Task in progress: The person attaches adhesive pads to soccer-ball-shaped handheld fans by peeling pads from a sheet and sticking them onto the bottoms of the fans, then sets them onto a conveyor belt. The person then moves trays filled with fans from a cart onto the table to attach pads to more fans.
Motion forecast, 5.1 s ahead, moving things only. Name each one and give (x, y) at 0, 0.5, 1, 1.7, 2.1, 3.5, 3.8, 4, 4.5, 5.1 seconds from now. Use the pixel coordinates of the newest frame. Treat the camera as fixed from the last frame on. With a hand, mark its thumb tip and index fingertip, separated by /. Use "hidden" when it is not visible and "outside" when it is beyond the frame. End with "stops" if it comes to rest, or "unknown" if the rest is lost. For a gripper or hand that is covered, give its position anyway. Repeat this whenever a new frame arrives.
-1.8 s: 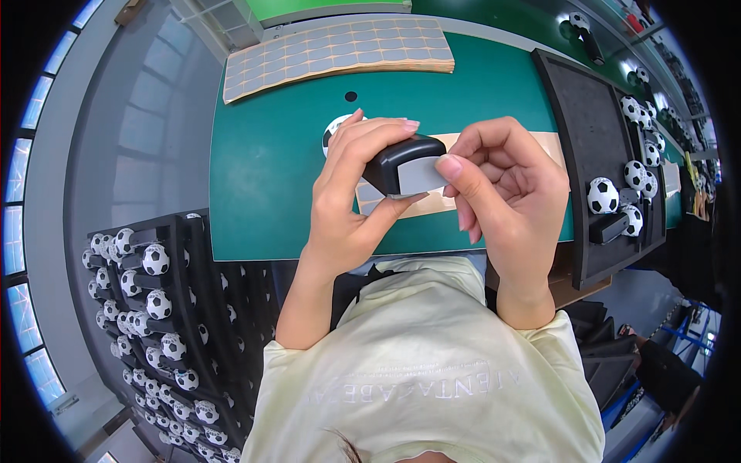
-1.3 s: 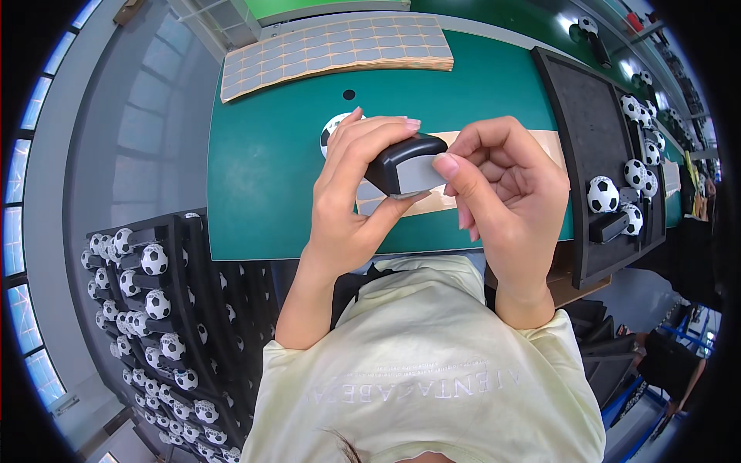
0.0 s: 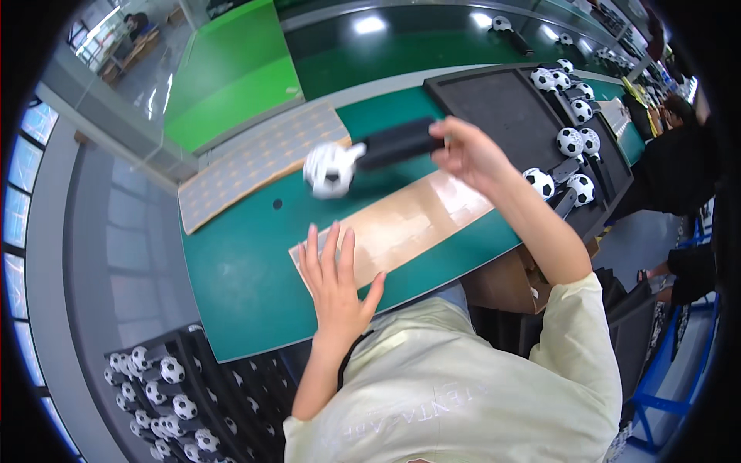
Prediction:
soccer-ball handheld fan: (370, 153) (406, 27) (587, 9) stops
left hand: (389, 273)/(361, 232) (387, 268)/(369, 237) outside outside unknown
right hand: (433, 124)/(429, 129) (411, 41)/(426, 35) (505, 185)/(494, 153) (507, 241)/(496, 216) (519, 240)/(508, 217) (610, 443)/(619, 445) (622, 445)/(630, 449) (632, 442)/(643, 444) (653, 424)/(660, 425) (650, 425)/(654, 429)

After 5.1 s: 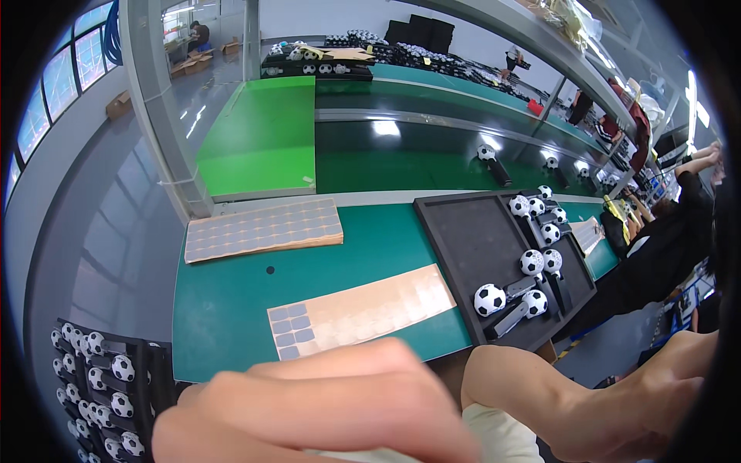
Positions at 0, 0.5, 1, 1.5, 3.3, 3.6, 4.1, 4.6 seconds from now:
right hand: outside (577, 462)/(580, 462) (588, 455)/(592, 456) outside (611, 356)/(614, 357) (623, 442)/(627, 449) (622, 438)/(627, 446) (640, 411)/(645, 420)

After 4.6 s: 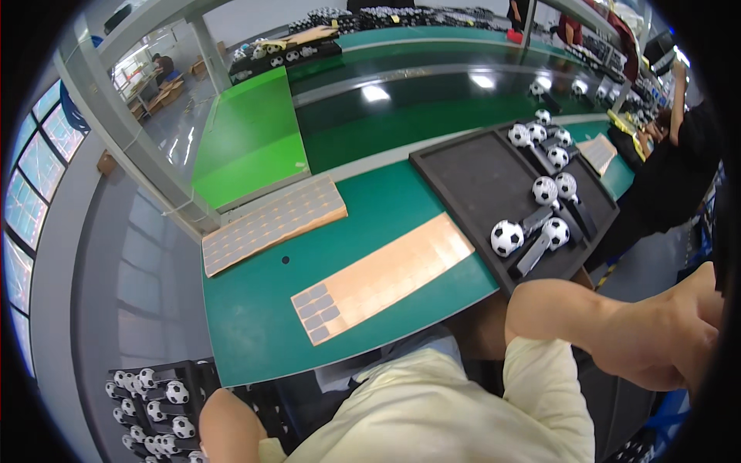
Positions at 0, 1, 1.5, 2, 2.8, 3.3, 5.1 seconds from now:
soccer-ball handheld fan: (543, 244) (537, 244) (387, 288) (257, 314) (269, 315) (280, 310) (279, 308)
right hand: (661, 375)/(667, 387) (536, 267)/(527, 242) (393, 296)/(393, 271) (321, 321)/(321, 311) (321, 320)/(324, 314) (306, 320)/(307, 316) (297, 306)/(304, 305)

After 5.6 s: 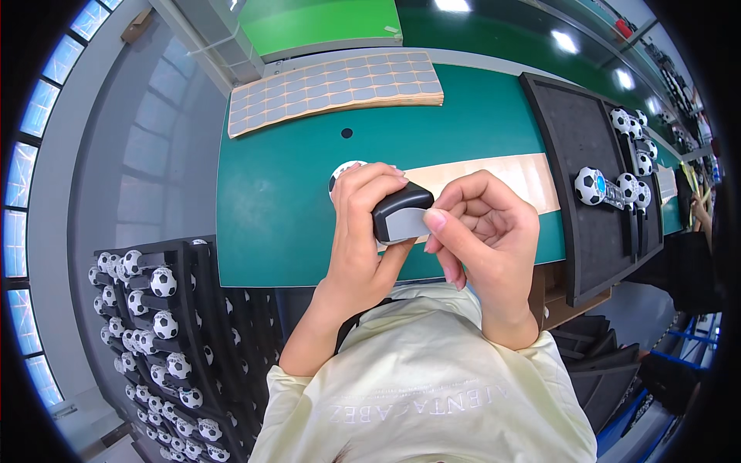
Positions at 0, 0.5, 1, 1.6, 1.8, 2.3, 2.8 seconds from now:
soccer-ball handheld fan: (383, 201) (396, 198) (503, 199) (546, 19) stops
soccer-ball handheld fan: (603, 190) (603, 190) (603, 190) (603, 190) (603, 190) (573, 185) (292, 174)
left hand: (415, 229)/(401, 181) (421, 226)/(402, 176) (514, 256)/(530, 202) (442, 244)/(439, 201) (437, 240)/(435, 200) (418, 252)/(417, 219) (293, 182)/(282, 148)
right hand: (430, 212)/(440, 209) (433, 203)/(452, 183) (529, 205)/(517, 218) (540, 32)/(540, 34) (583, 124)/(592, 100) (578, 217)/(607, 184) (407, 211)/(410, 194)

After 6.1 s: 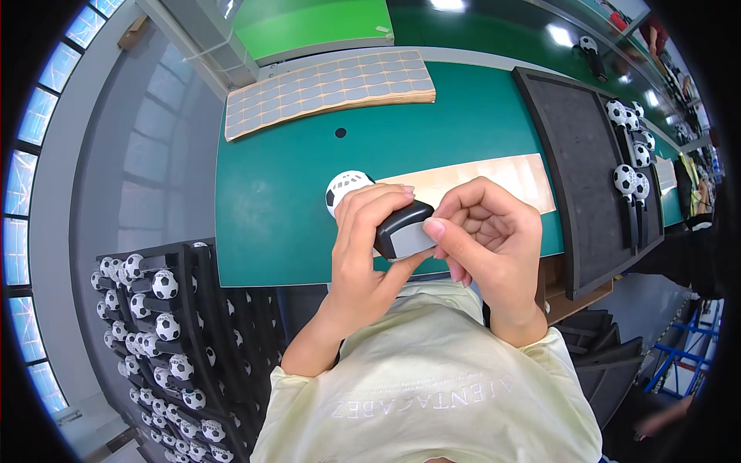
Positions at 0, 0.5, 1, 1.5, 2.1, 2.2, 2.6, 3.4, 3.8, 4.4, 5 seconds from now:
soccer-ball handheld fan: (376, 212) (381, 206) (458, 184) (535, 45) (553, 29) stops
soccer-ball handheld fan: (628, 198) (628, 198) (628, 198) (628, 198) (632, 190) (630, 192) (607, 166) (312, 185) (322, 189) (335, 194) (351, 196)
gray adhesive pad: (411, 240) (403, 235) (462, 209) hidden hidden hidden hidden hidden hidden hidden hidden
gray adhesive pad: (379, 182) (379, 182) (379, 182) (379, 182) (379, 182) (379, 182) (379, 182) (379, 182) (377, 181) (390, 222) (395, 228)
left hand: (427, 247)/(408, 198) (427, 244)/(404, 193) (461, 215)/(443, 168) (471, 237)/(474, 189) (463, 227)/(460, 184) (457, 225)/(454, 183) (473, 230)/(487, 186) (357, 189)/(305, 153) (361, 194)/(314, 159) (368, 203)/(329, 168) (381, 218)/(367, 180)
right hand: (431, 228)/(441, 220) (419, 221)/(432, 212) (483, 188)/(459, 191) (539, 55)/(535, 63) (632, 203)/(645, 200) (634, 226)/(647, 224) (615, 197)/(638, 184) (387, 177)/(395, 175) (383, 180)/(390, 175) (391, 218)/(399, 209) (398, 217)/(412, 207)

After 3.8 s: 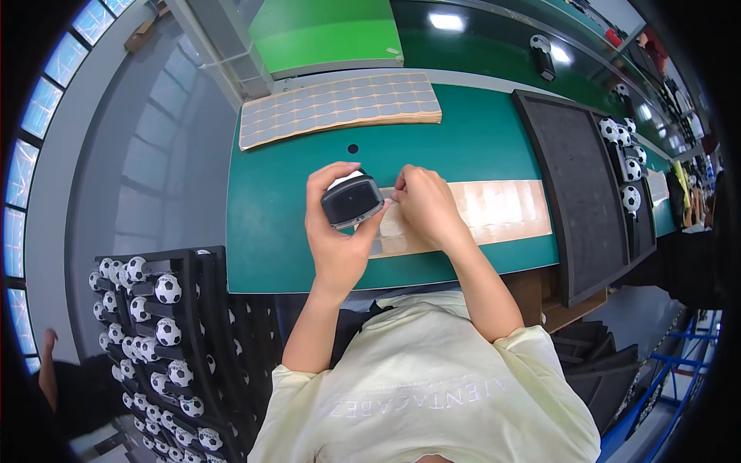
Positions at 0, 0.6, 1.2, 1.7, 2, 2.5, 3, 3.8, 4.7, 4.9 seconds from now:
soccer-ball handheld fan: (351, 197) (364, 202) (378, 204) (383, 203) (383, 202) (383, 201) (427, 198) (556, 43) (551, 57) (551, 57)
soccer-ball handheld fan: (633, 214) (633, 214) (633, 214) (633, 214) (633, 214) (633, 214) (633, 214) (633, 214) (595, 164) (407, 224)
gray adhesive pad: (390, 194) (406, 231) (416, 234) (413, 231) (412, 230) (407, 230) (454, 240) hidden hidden hidden
left hand: (388, 203)/(350, 169) (394, 211)/(362, 178) (401, 226)/(394, 190) (405, 225)/(399, 191) (404, 220)/(398, 192) (403, 222)/(398, 192) (464, 235)/(439, 189) (480, 250)/(473, 205) (464, 239)/(476, 202) (467, 239)/(480, 218)
right hand: (398, 193)/(405, 189) (411, 225)/(417, 218) (426, 220)/(437, 213) (426, 215)/(438, 210) (425, 214)/(437, 210) (419, 217)/(435, 211) (471, 204)/(457, 210) (534, 48)/(534, 55) (615, 196)/(632, 189) (457, 262)/(483, 218)

